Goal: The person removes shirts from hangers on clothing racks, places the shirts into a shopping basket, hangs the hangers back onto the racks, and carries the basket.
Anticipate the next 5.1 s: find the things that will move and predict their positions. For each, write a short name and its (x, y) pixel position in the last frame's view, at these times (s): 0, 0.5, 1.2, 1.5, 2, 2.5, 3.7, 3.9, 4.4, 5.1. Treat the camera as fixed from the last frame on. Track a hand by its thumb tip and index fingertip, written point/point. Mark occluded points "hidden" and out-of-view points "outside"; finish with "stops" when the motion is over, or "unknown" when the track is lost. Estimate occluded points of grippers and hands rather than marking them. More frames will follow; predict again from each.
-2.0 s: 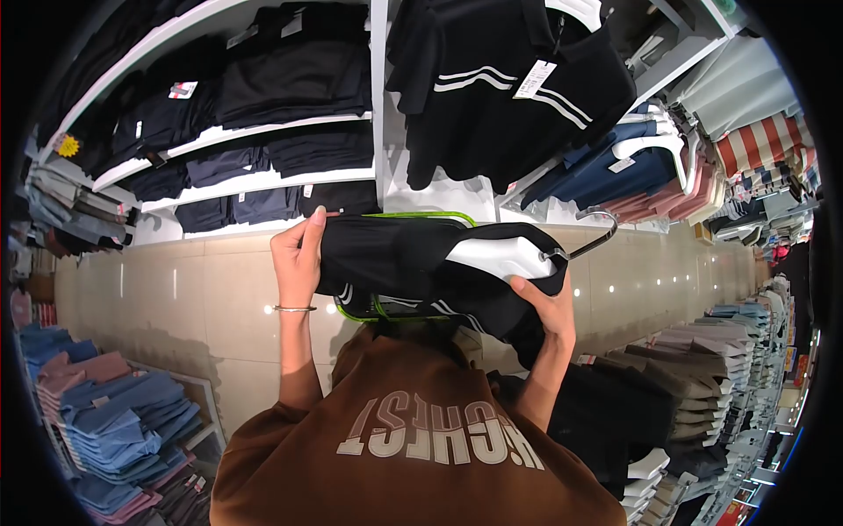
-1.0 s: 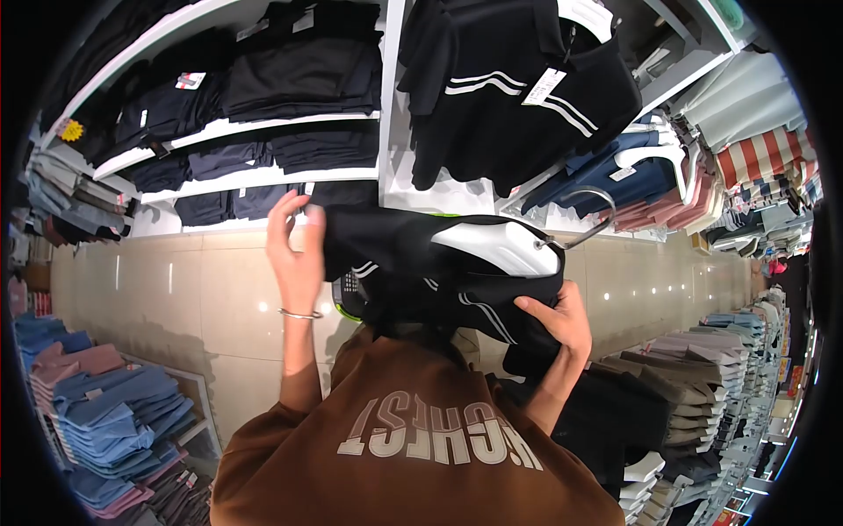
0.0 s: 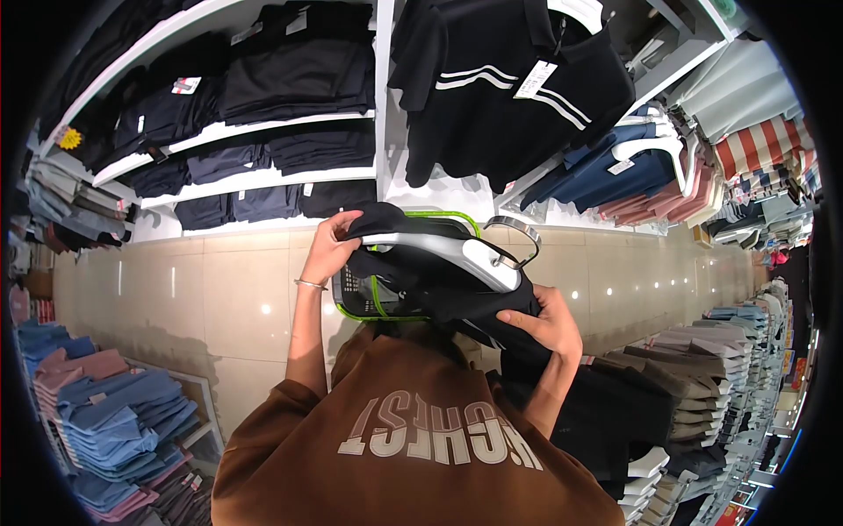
black shirt with white stripes: (448, 281) (447, 282) (455, 277) (478, 294) (480, 293) (487, 280) (487, 291) (494, 279) (510, 272) (399, 270)
white plastic hanger: (485, 260) (493, 267) (507, 252) (537, 270) (546, 272) (547, 262) (509, 235) (523, 256) (379, 212) (400, 181)
left hand: (358, 242)/(363, 216) (353, 243)/(355, 221) (355, 247)/(365, 218) (354, 279)/(392, 250) (355, 252)/(389, 219) (365, 264)/(396, 217) (424, 295)/(430, 275) (294, 204)/(311, 199) (276, 269)/(281, 250) (289, 248)/(294, 234)
right hand: (502, 315)/(503, 299) (496, 301)/(514, 263) (499, 272)/(523, 241) (543, 290)/(564, 253) (548, 291)/(570, 257) (552, 278)/(568, 257) (511, 259)/(522, 238) (521, 276)/(536, 258) (517, 263)/(524, 267) (543, 255)/(536, 227)

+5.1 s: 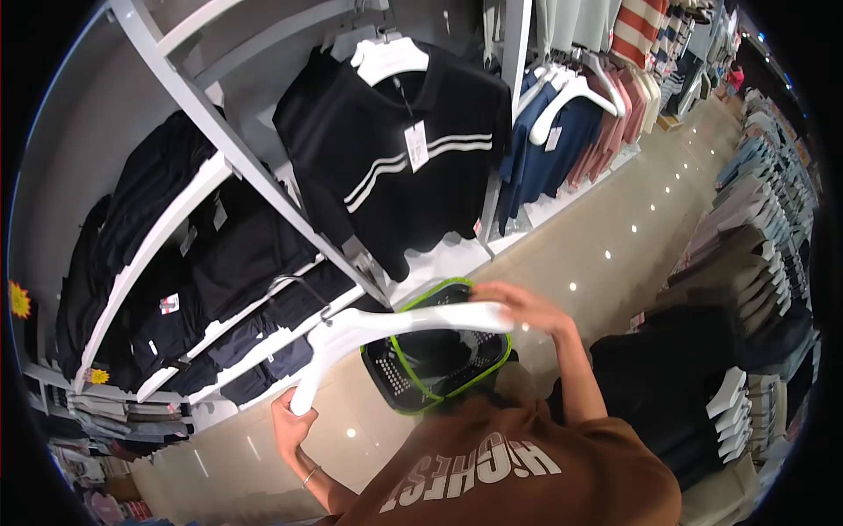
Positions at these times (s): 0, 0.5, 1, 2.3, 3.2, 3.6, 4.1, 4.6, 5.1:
white plastic hanger: (353, 327) (440, 112) (390, 59) (388, 71) stops
black shopping basket with green handles: (435, 348) (435, 348) (435, 348) (435, 348) (436, 348) (434, 352) (439, 350) (457, 339) (429, 358)
left hand: (311, 410)/(309, 398) (346, 309)/(324, 295) (487, 402)/(488, 399) (505, 391)/(503, 390) (556, 358)/(544, 385) (558, 357)/(546, 384) (539, 361)/(536, 382) (555, 383)/(558, 383) (537, 412)/(538, 412)
right hand: (491, 319)/(477, 294) (557, 180)/(556, 174) (516, 98)/(511, 94) (535, 297)/(534, 297) (481, 304)/(484, 293) (473, 306)/(480, 304) (482, 304)/(492, 301) (505, 303)/(508, 306) (477, 330)/(479, 334)

